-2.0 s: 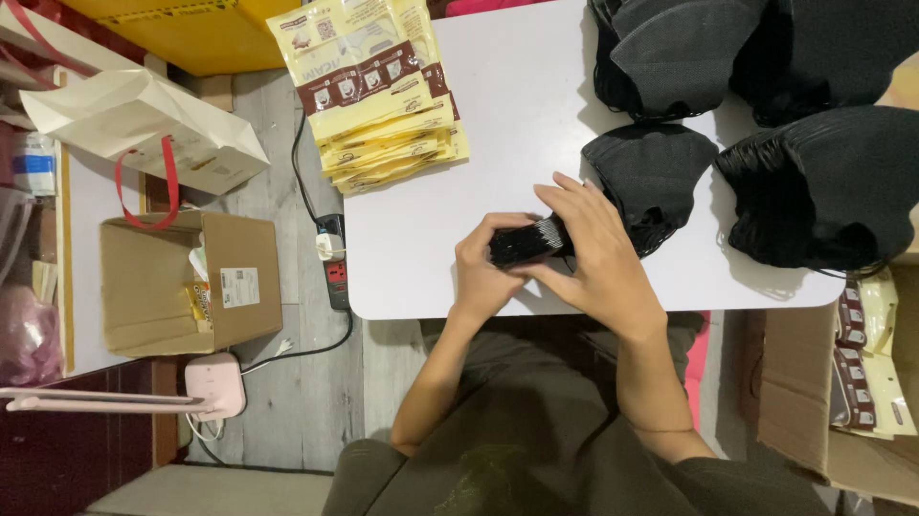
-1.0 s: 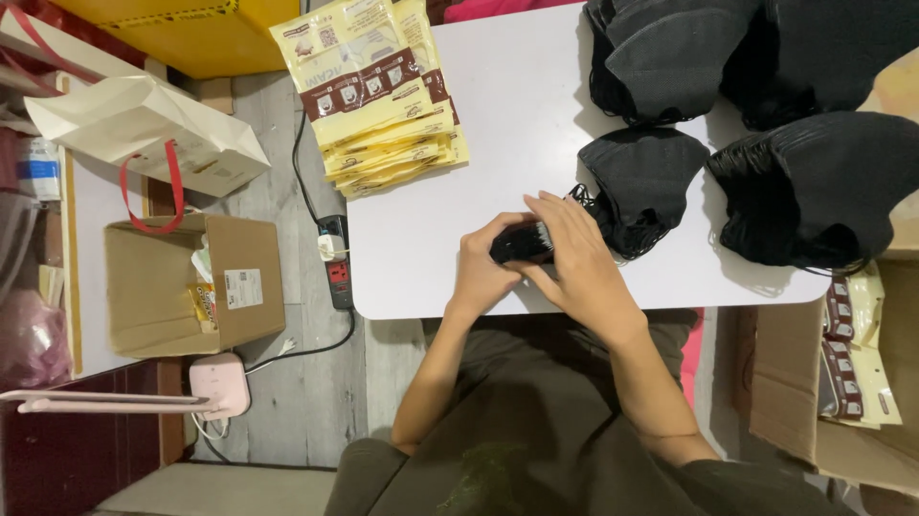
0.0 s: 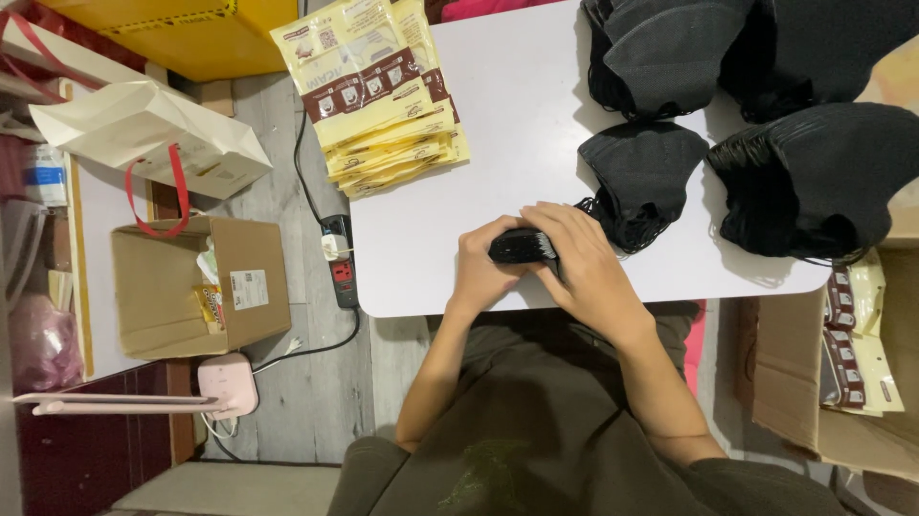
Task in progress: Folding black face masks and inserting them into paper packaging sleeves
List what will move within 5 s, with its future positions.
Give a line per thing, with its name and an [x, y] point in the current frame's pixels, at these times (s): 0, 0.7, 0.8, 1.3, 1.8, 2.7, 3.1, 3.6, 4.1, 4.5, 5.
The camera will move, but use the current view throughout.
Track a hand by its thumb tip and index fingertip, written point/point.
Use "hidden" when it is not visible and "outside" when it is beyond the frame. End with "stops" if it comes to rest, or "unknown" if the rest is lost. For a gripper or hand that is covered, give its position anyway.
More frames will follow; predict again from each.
stack of black face masks: [524, 247] [524, 243] [523, 242] [525, 240] [526, 241] [545, 256] [546, 267] [526, 251] [527, 246] [541, 239] [540, 234]
left hand: [535, 258]/[533, 232] [531, 258]/[534, 225] [529, 259]/[532, 226] [539, 256]/[534, 222] [537, 257]/[533, 224] [547, 290]/[536, 232] [569, 279]/[542, 249] [528, 251]/[504, 239] [516, 239]/[503, 232] [375, 133]/[380, 134] [363, 115]/[376, 110]
right hand: [528, 265]/[524, 213] [525, 264]/[526, 204] [525, 265]/[525, 204] [527, 258]/[527, 202] [531, 259]/[527, 207] [555, 262]/[564, 225] [547, 283]/[555, 231] [526, 268]/[548, 258] [516, 266]/[530, 241] [533, 250]/[546, 236] [533, 247]/[549, 229]

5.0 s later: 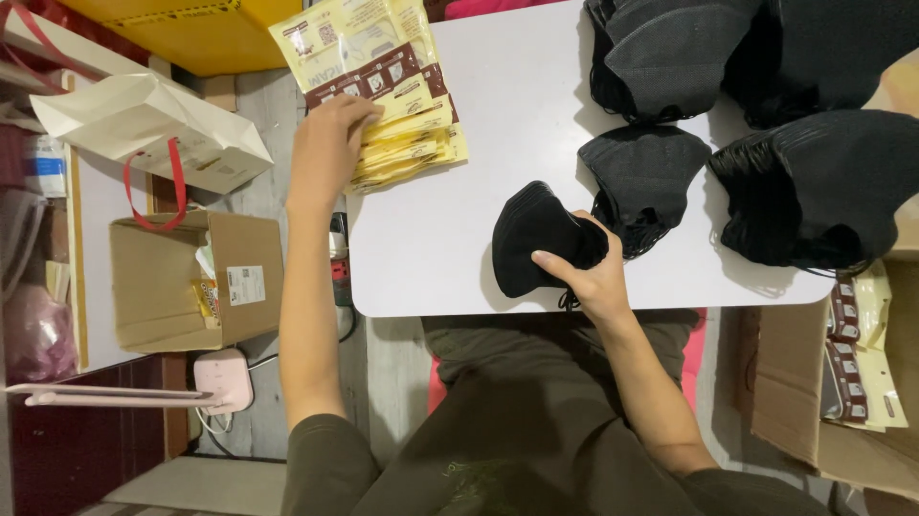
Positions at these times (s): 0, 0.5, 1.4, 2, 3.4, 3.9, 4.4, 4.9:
stack of black face masks: [543, 241] [547, 235] [540, 244] [517, 266] [567, 244] [564, 266] [561, 270] [544, 264]
yellow and brown mask packaging sleeve: [350, 69] [352, 66] [350, 67] [470, 139] [531, 125] [528, 155] [507, 165] [486, 189]
left hand: [367, 116]/[380, 112] [368, 139]/[377, 112] [353, 120]/[365, 118] [486, 212]/[495, 177] [474, 246]/[455, 237] [507, 244]/[502, 230] [491, 273]/[472, 213] [517, 253]/[489, 211]
right hand: [536, 254]/[552, 236] [541, 246]/[554, 234] [529, 257]/[545, 245] [505, 287]/[509, 211] [553, 236]/[573, 209] [546, 257]/[569, 225] [542, 260]/[567, 226] [526, 262]/[547, 236]

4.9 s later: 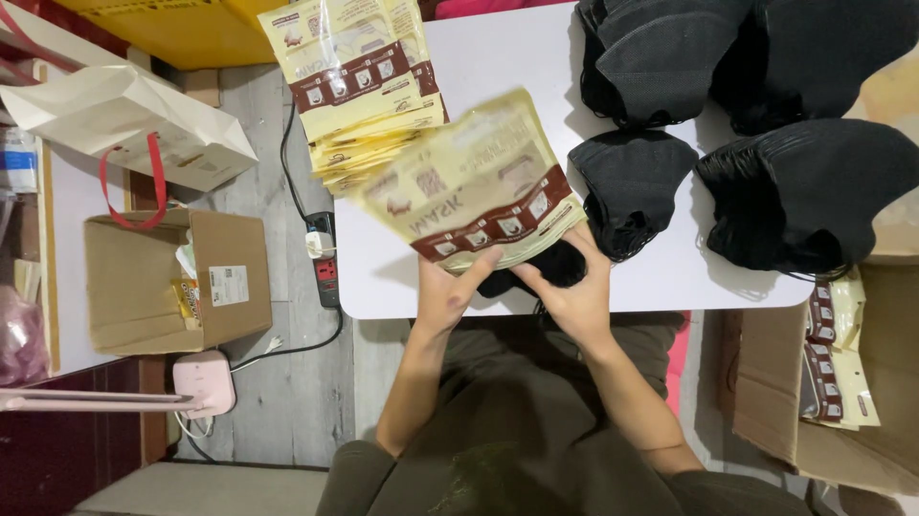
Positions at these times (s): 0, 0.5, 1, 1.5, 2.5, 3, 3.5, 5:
stack of black face masks: [531, 264] [528, 264] [521, 232] [513, 230] [482, 231] [445, 237] [498, 243] [481, 225]
yellow and brown mask packaging sleeve: [474, 186] [482, 197] [505, 193] [508, 219] [487, 231] [445, 230] [483, 242] [478, 225]
left hand: [504, 252]/[476, 210] [516, 250]/[479, 216] [535, 261]/[515, 236] [542, 291]/[527, 252] [485, 261]/[466, 222] [464, 253]/[488, 217] [463, 234]/[516, 224] [529, 248]/[527, 239]
right hand: [513, 261]/[534, 235] [519, 264]/[528, 236] [516, 246]/[530, 234] [517, 259]/[523, 236] [529, 297]/[510, 256] [523, 318]/[556, 243] [544, 278]/[535, 262] [543, 222]/[519, 208]

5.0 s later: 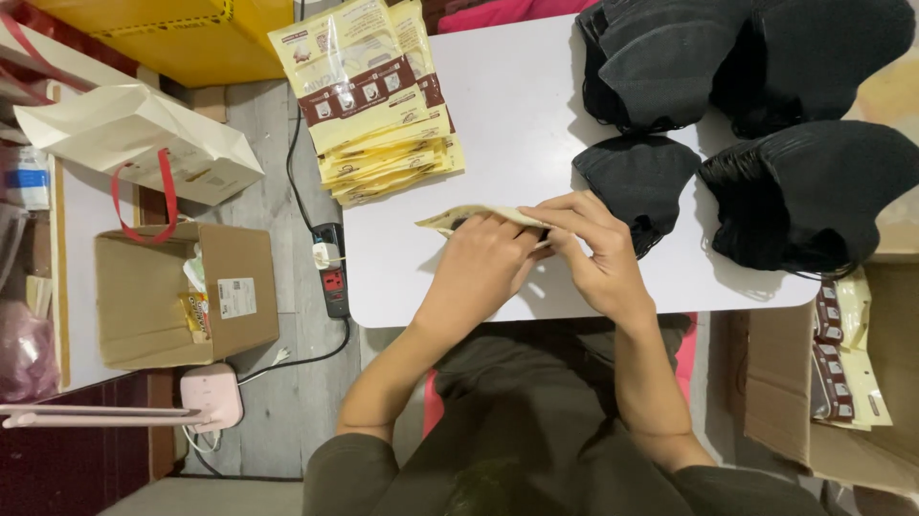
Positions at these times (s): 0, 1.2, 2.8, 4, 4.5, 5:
stack of black face masks: [488, 229] hidden hidden [833, 394] stops
yellow and brown mask packaging sleeve: [485, 229] [548, 302] [581, 369] [853, 396] stops
left hand: [534, 251]/[532, 242] [491, 294]/[487, 300] [603, 378]/[581, 369] [559, 300]/[568, 296] [560, 295]/[567, 292] [523, 254]/[533, 245]
right hand: [549, 225]/[525, 211] [596, 290]/[595, 285] [593, 375]/[594, 368] unknown

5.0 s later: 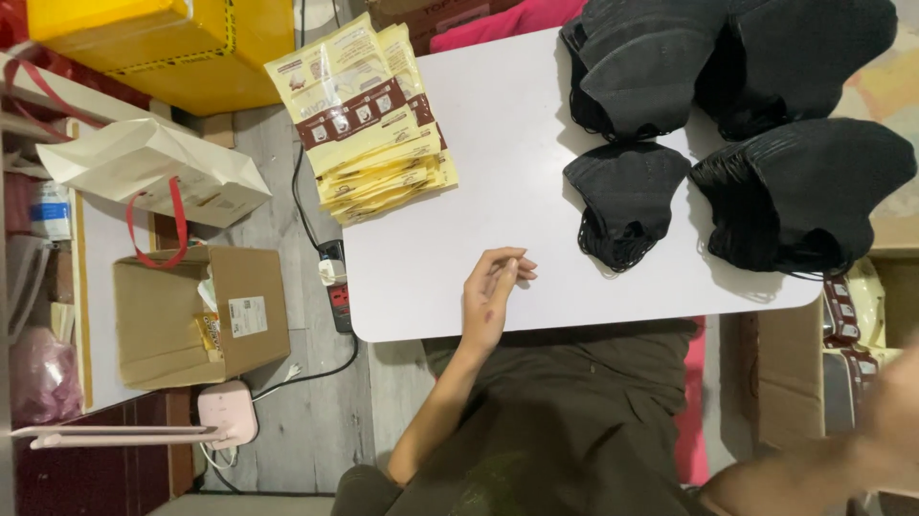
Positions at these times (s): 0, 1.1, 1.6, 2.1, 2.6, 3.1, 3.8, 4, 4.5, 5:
folded black face mask: [627, 185] [627, 185] [627, 185] [627, 185] [609, 189] [618, 190] [670, 232] [652, 238] [613, 284] [527, 290]
left hand: [514, 264]/[523, 254] [486, 255]/[505, 233] [488, 254]/[506, 234] [487, 251]/[508, 229] [489, 249]/[506, 223] [493, 247]/[511, 217] [490, 249]/[500, 217] [489, 247]/[507, 223] [488, 247]/[518, 231] [483, 251]/[538, 242]
right hand: [907, 309]/outside [629, 188]/[641, 160] [626, 190]/[653, 154] [623, 196]/[650, 154] [613, 196]/[644, 155] [608, 196]/[649, 182] [651, 214]/[662, 222] [694, 218]/[703, 225] [652, 256]/[643, 255] [565, 282]/[572, 280]

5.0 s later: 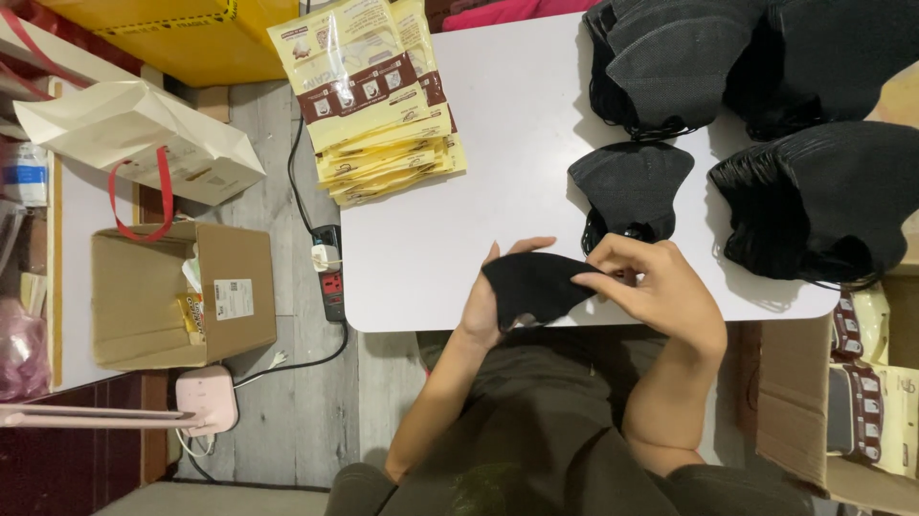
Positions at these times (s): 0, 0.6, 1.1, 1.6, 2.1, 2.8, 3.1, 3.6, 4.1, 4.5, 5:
folded black face mask: [536, 285] [548, 264] [552, 256] [548, 249] [550, 244] [544, 239] [543, 238] [541, 231] [536, 229] [543, 230] [545, 232]
left hand: [492, 242]/[551, 236] [543, 261]/[556, 240] [550, 268]/[564, 248] [539, 260]/[557, 240] [541, 262]/[565, 245] [533, 255]/[557, 244] [532, 253]/[556, 240] stops
right hand: [581, 279]/[589, 277] [587, 253]/[605, 257] [590, 243]/[606, 244] [608, 251]/[610, 255] [611, 237]/[611, 246] [634, 214]/[637, 207] [650, 188]/[665, 177] [637, 200]/[676, 157] [638, 193]/[691, 150] stops

